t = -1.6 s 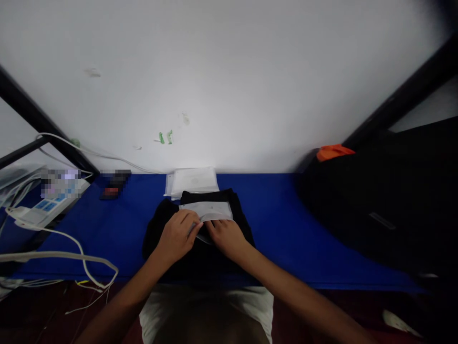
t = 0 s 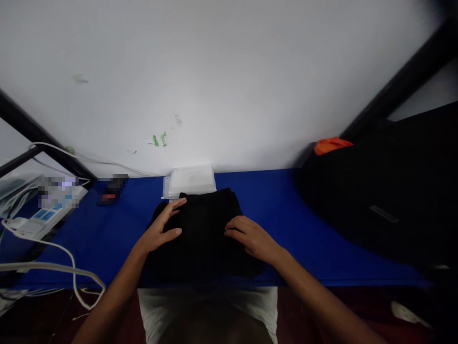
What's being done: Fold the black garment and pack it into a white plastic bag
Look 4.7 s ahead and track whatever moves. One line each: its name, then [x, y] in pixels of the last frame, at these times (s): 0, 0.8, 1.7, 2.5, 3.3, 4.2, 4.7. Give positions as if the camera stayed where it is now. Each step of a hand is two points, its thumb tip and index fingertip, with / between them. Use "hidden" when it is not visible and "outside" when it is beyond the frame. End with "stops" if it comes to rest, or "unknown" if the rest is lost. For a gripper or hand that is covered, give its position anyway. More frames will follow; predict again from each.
left hand: [186, 230]/[190, 201] [182, 231]/[190, 222] [186, 221]/[183, 213] [192, 266]/[193, 259] [198, 241]/[189, 216] stops
right hand: [239, 235]/[222, 233] [238, 237]/[229, 218] [232, 194]/[229, 188] [233, 260]/[234, 255] [209, 236]/[213, 216] stops

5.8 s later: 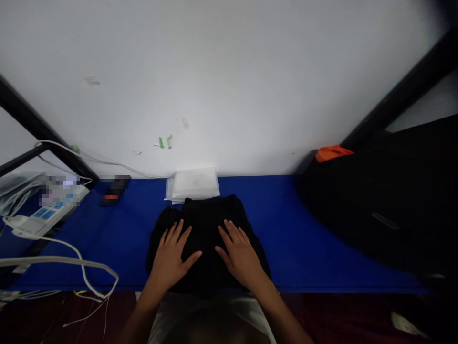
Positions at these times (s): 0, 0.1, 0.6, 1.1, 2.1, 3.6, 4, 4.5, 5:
black garment: [207, 245] [207, 245] [208, 250] [213, 227] [204, 237] [207, 235] [228, 237] [222, 238] [226, 242]
left hand: [197, 250]/[191, 227] [193, 257]/[190, 236] [176, 271]/[178, 269] [190, 211]/[192, 208] [162, 241]/[155, 233] [178, 240]/[170, 237] [216, 251]/[220, 231] [219, 224]/[220, 222] [191, 193]/[194, 192]
right hand: [218, 246]/[218, 227] [221, 257]/[220, 234] [252, 267]/[245, 264] [240, 206]/[235, 206] [246, 236]/[244, 229] [250, 231]/[247, 228] [250, 233]/[246, 229] [245, 253]/[229, 239] [248, 268]/[222, 246]

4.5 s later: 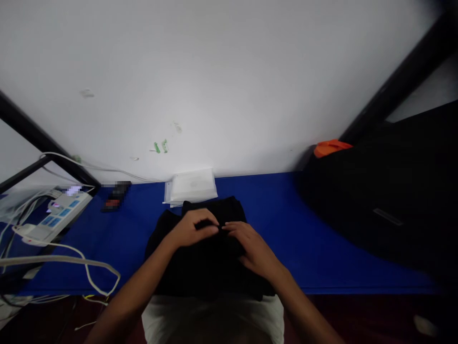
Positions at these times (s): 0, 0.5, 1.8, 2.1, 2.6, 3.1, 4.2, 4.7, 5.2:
white translucent plastic bag: [193, 185] [194, 185] [211, 203] [200, 213] [208, 217] [210, 225] [204, 237] [238, 182] [237, 185]
black garment: [220, 239] [225, 244] [210, 232] [211, 233] [213, 228] [213, 232] [207, 241] hidden hidden
left hand: [214, 226]/[216, 223] [189, 195]/[192, 194] [197, 232]/[214, 213] [194, 237]/[217, 232] [197, 251]/[223, 223] [192, 251]/[206, 243] [184, 252]/[191, 255] [194, 295]/[197, 254] [181, 282]/[199, 248]
right hand: [242, 253]/[225, 240] [246, 269]/[219, 247] [223, 249]/[206, 238] [226, 245]/[205, 229] [210, 233]/[202, 225] [216, 238]/[208, 234] [222, 244]/[211, 227] [250, 188]/[234, 175] [249, 196]/[235, 182]

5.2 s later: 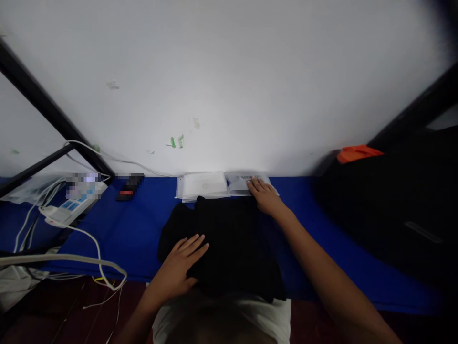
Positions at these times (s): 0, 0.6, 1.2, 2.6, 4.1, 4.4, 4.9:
black garment: [220, 247] [217, 244] [220, 223] [215, 229] [210, 231] [224, 233] [219, 233]
left hand: [191, 275]/[210, 244] [176, 260]/[188, 255] [198, 208]/[197, 199] [179, 218]/[181, 216] [160, 215]/[147, 210] [203, 239]/[206, 223] [189, 238]/[180, 235]
right hand: [263, 197]/[248, 182] [268, 282]/[253, 268] [248, 206]/[242, 199] [253, 235]/[253, 228] [260, 231]/[259, 225] stops

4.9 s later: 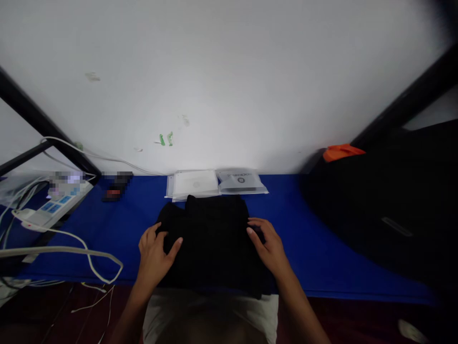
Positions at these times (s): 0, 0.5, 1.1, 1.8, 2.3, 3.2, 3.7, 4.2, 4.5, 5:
white translucent plastic bag: [196, 183] [196, 183] [196, 183] [196, 183] [212, 208] [217, 225] [216, 227] [221, 222] [212, 225] [214, 236]
black garment: [209, 232] [217, 231] [222, 237] [222, 242] [223, 248] [222, 241] [222, 238] [225, 223] [215, 227] [217, 241]
left hand: [179, 238]/[170, 235] [189, 230]/[191, 222] [210, 238]/[218, 227] [181, 191]/[185, 190] [191, 219]/[203, 200] [204, 258]/[227, 237] [195, 247]/[207, 248] [201, 247]/[211, 251] [190, 239]/[196, 242] [197, 252]/[203, 254]
right hand: [249, 229]/[248, 224] [250, 230]/[247, 226] [229, 250]/[231, 218] [242, 270]/[213, 249] [235, 267]/[214, 251] unknown

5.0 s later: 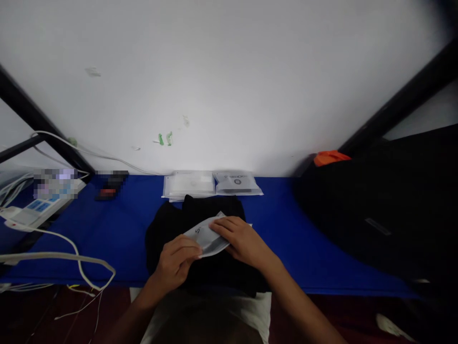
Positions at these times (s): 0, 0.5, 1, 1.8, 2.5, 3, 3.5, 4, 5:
white translucent plastic bag: [212, 235] [242, 179] stops
black garment: hidden [207, 243] [207, 243] [204, 242] [209, 224] [209, 222] [211, 221] [207, 231] [203, 232]
left hand: [195, 251]/[201, 253] [184, 287]/[189, 250] [177, 274]/[183, 258] [169, 252]/[173, 249] [193, 201]/[186, 195] [184, 201]/[189, 198] [185, 203]/[186, 202] [177, 226]/[177, 224] [163, 235]/[162, 223]
right hand: [224, 241]/[210, 226] [251, 188]/[239, 172] [244, 192]/[235, 174] [244, 259]/[237, 257] [233, 200]/[228, 196] [233, 202]/[229, 195] [239, 200]/[236, 199] [241, 245]/[240, 245] [238, 236]/[235, 227]

